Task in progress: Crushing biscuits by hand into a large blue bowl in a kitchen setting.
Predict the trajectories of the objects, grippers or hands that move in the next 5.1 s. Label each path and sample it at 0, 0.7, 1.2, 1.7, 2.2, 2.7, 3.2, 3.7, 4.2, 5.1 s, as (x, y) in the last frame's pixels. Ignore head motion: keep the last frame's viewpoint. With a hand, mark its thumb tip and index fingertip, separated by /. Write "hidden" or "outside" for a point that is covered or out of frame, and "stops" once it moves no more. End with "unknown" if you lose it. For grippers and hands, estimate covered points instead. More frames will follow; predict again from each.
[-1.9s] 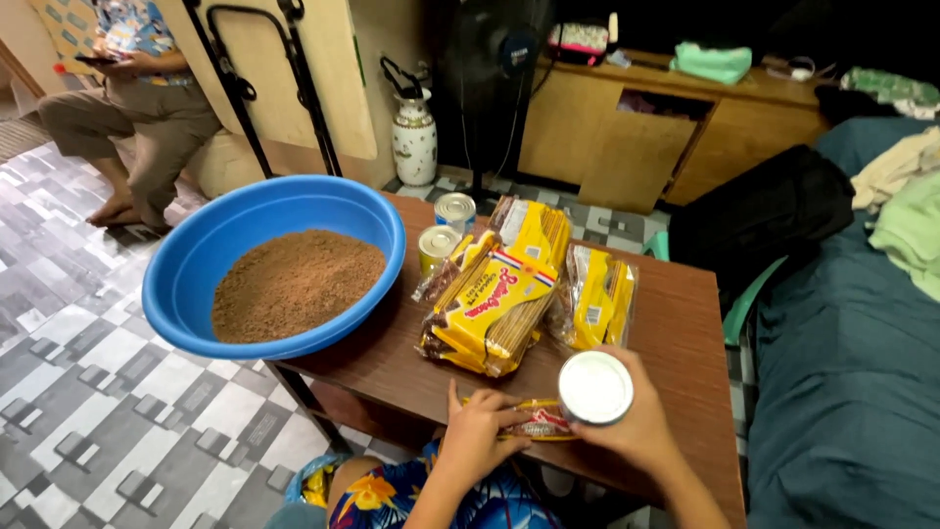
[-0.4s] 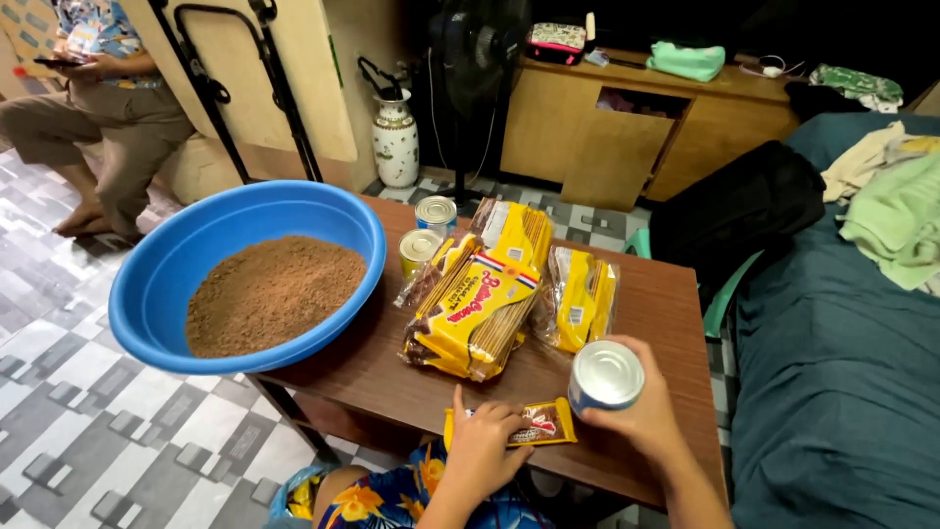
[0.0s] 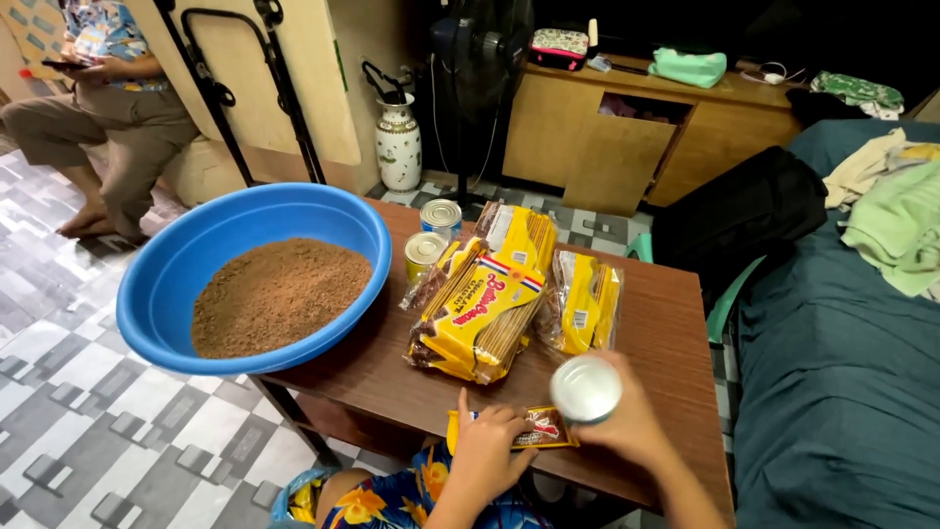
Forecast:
tall blue-labelled tin can: (585, 392) (583, 393) (591, 389) (561, 399) (564, 393) (550, 387) (559, 382) (541, 399) (538, 404) (541, 409)
single yellow biscuit packet: (521, 428) (518, 430) (520, 431) (521, 431) (523, 429) (523, 433) (528, 430) (511, 433) (506, 435) (503, 435)
left hand: (536, 453)/(529, 434) (533, 455)/(533, 431) (507, 453)/(501, 412) (517, 451)/(510, 409) (514, 454)/(500, 397) (516, 450)/(498, 400) (515, 461)/(492, 393) (513, 458)/(496, 410) stops
right hand: (573, 431)/(584, 359) (558, 428)/(585, 356) (562, 424)/(598, 354) (542, 433)/(562, 368) (544, 424)/(567, 363) (528, 419)/(556, 355) (532, 413)/(567, 347) (518, 430)/(546, 363) (513, 441)/(537, 370) (514, 442)/(547, 372)

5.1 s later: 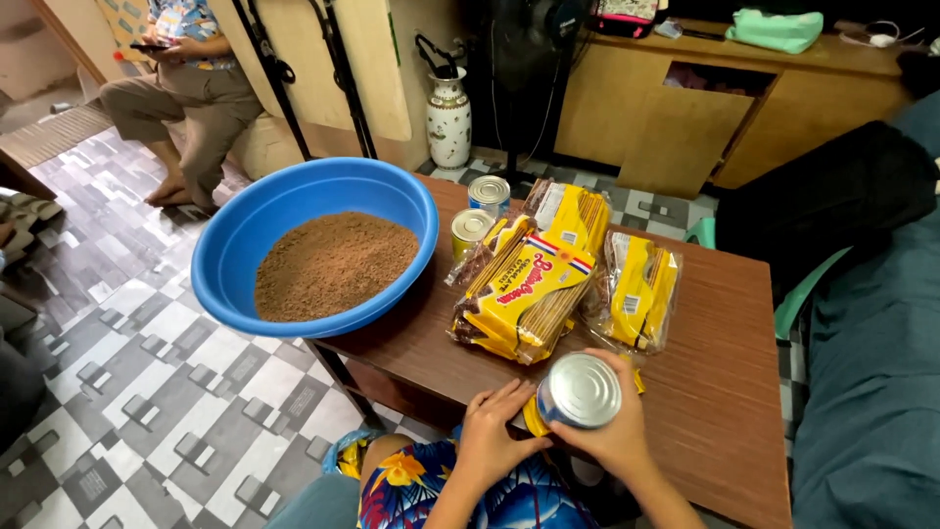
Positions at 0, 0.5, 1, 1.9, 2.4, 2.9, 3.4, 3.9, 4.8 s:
tall blue-labelled tin can: (579, 392) (573, 389) (565, 391) (583, 386) (573, 382) (559, 385) (569, 382) (568, 387) (577, 380)
left hand: (551, 444)/(534, 388) (549, 442)/(530, 382) (548, 444)/(524, 376) (522, 394)/(517, 391) (516, 393)/(510, 396) stops

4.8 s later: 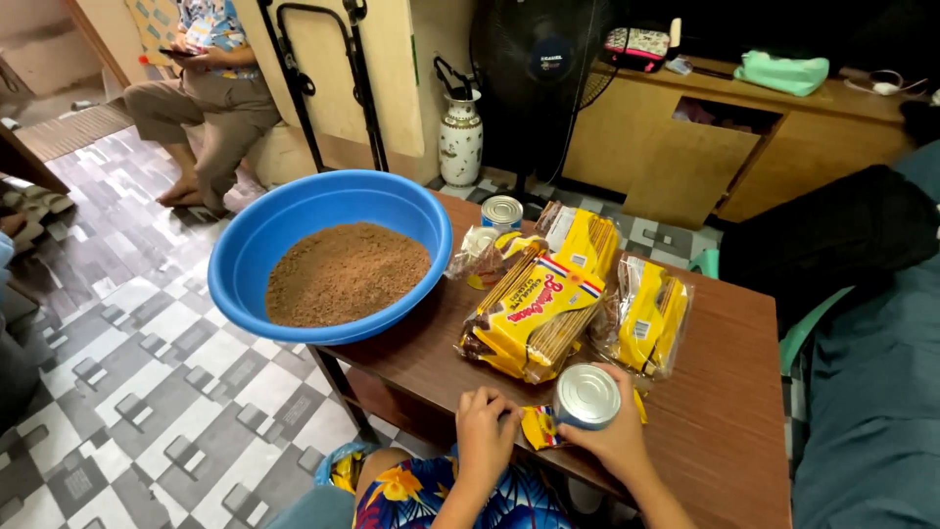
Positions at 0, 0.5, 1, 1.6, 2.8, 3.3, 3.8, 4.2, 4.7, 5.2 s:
tall blue-labelled tin can: (585, 400) (612, 399) (609, 406) (629, 404) (671, 413) (669, 413) (636, 406) (648, 406) (633, 409) (597, 411)
single yellow biscuit packet: (546, 426) (557, 425) (559, 434) (570, 422) (569, 416) (568, 424) (570, 425) (572, 425) (557, 426) (545, 425)
left hand: (520, 410)/(515, 412) (548, 437)/(537, 420) (560, 471)/(560, 437) (551, 438)/(556, 423) (545, 409)/(541, 398) (554, 434)/(551, 415) (546, 431)/(549, 421) (548, 434)/(549, 425) (537, 432)/(533, 407) (537, 428)/(531, 414)
right hand: (559, 427)/(597, 367) (581, 426)/(629, 368) (583, 429)/(627, 373) (602, 424)/(652, 373) (632, 435)/(704, 376) (629, 433)/(701, 374) (604, 425)/(660, 371) (615, 429)/(669, 372) (606, 434)/(652, 379) (570, 436)/(613, 378)

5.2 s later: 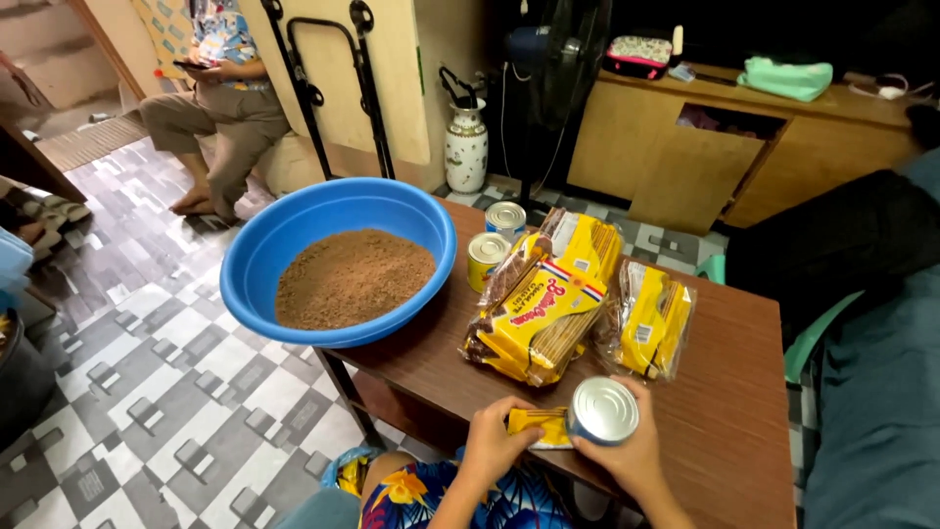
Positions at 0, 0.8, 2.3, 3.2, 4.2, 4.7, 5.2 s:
tall blue-labelled tin can: (601, 413) (598, 409) (571, 408) (597, 409) (650, 406) stops
single yellow biscuit packet: (549, 428) (548, 426) (534, 426) (545, 426) (581, 422) stops
left hand: (542, 430)/(536, 417) (526, 424)/(527, 406) (523, 420)/(523, 414) (522, 420)/(521, 413) (568, 438)/(558, 427) (562, 438)/(556, 427) (587, 446)/(589, 434)
right hand: (574, 438)/(616, 380) (573, 436)/(611, 376) (544, 431)/(586, 370) (570, 435)/(610, 371) (618, 435)/(667, 371) stops

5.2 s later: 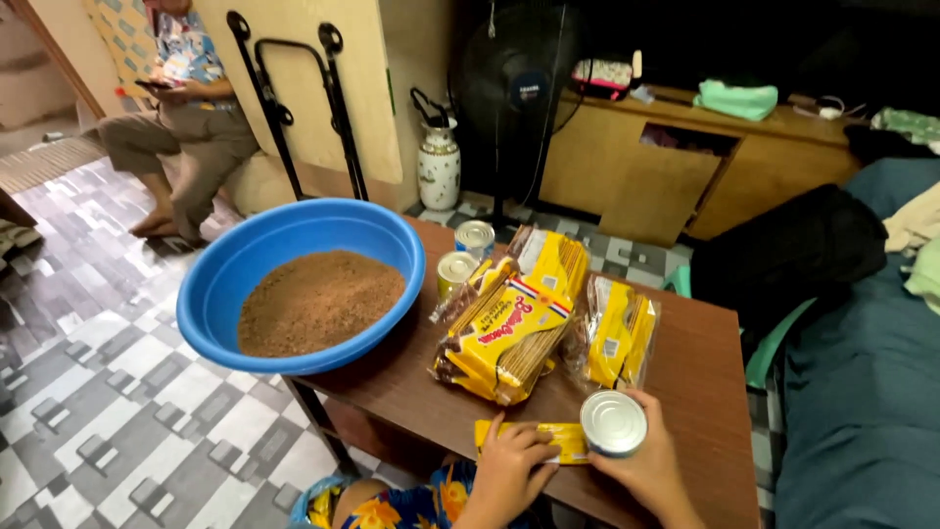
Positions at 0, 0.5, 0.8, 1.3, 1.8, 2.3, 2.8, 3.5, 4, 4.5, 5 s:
tall blue-labelled tin can: (611, 425) (624, 420) (618, 427) (616, 422) (612, 423) (565, 427) (569, 418) (544, 427) (557, 436) (690, 430) (696, 426)
single yellow biscuit packet: (546, 442) (551, 442) (542, 443) (539, 440) (531, 443) (511, 445) (489, 461) (478, 459) (501, 449) (567, 447) (616, 435)
left hand: (557, 465)/(559, 452) (553, 463)/(553, 451) (551, 464)/(550, 454) (522, 464)/(515, 415) (522, 465)/(505, 413) (519, 469)/(504, 412) (505, 478)/(493, 412) (496, 482)/(480, 415) (505, 475)/(494, 421) (532, 474)/(525, 425) (529, 381)/(501, 332)
right hand: (593, 453)/(629, 390) (599, 445)/(639, 384) (593, 455)/(633, 393) (592, 450)/(629, 390) (585, 447)/(638, 387) (544, 458)/(576, 393) (561, 438)/(576, 384) (520, 465)/(548, 391) (536, 470)/(565, 401) (658, 431)/(718, 402) (702, 432)/(779, 416)

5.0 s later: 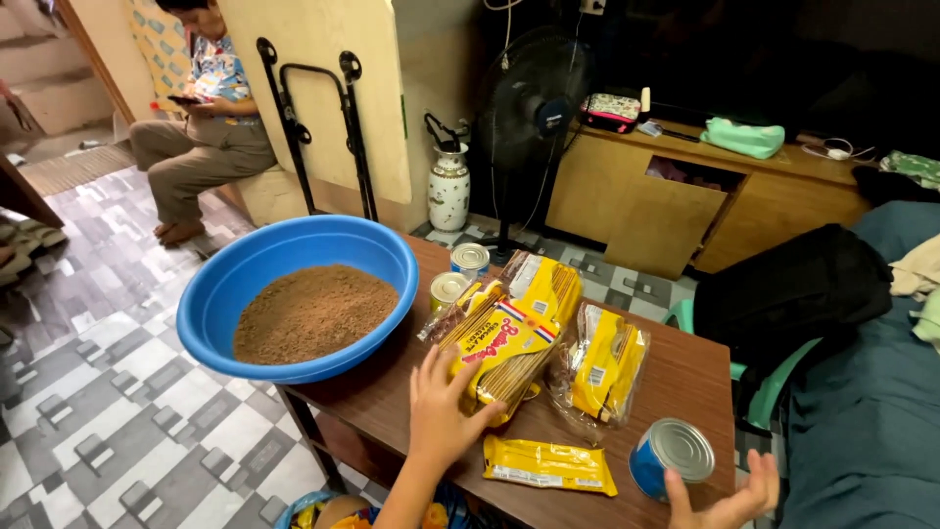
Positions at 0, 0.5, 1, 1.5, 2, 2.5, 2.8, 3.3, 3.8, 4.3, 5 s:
opened clear bag of yellow biscuit packets: (604, 364) (604, 364) (613, 354) (601, 339) (654, 362) (657, 383) (637, 386) (647, 378) (623, 392) (629, 380) (625, 371)
left hand: (504, 403)/(480, 353) (584, 425)/(586, 404) (614, 390)/(598, 327) (623, 368)/(642, 341) (644, 389)/(645, 381) (622, 397)/(638, 371) (594, 380)/(599, 356) (631, 389)/(637, 371) (652, 396)/(638, 365) (637, 378)/(639, 366) (624, 364)/(619, 364)
right hand: (673, 466)/(752, 454) (645, 384)/(654, 359) (658, 392)/(658, 383) (699, 390)/(699, 381) (669, 396)/(660, 385) (677, 409)/(670, 373) (678, 401)/(677, 401) (678, 401)/(672, 404) (668, 409)/(661, 407) (672, 407)/(675, 377) (668, 400)/(675, 379)

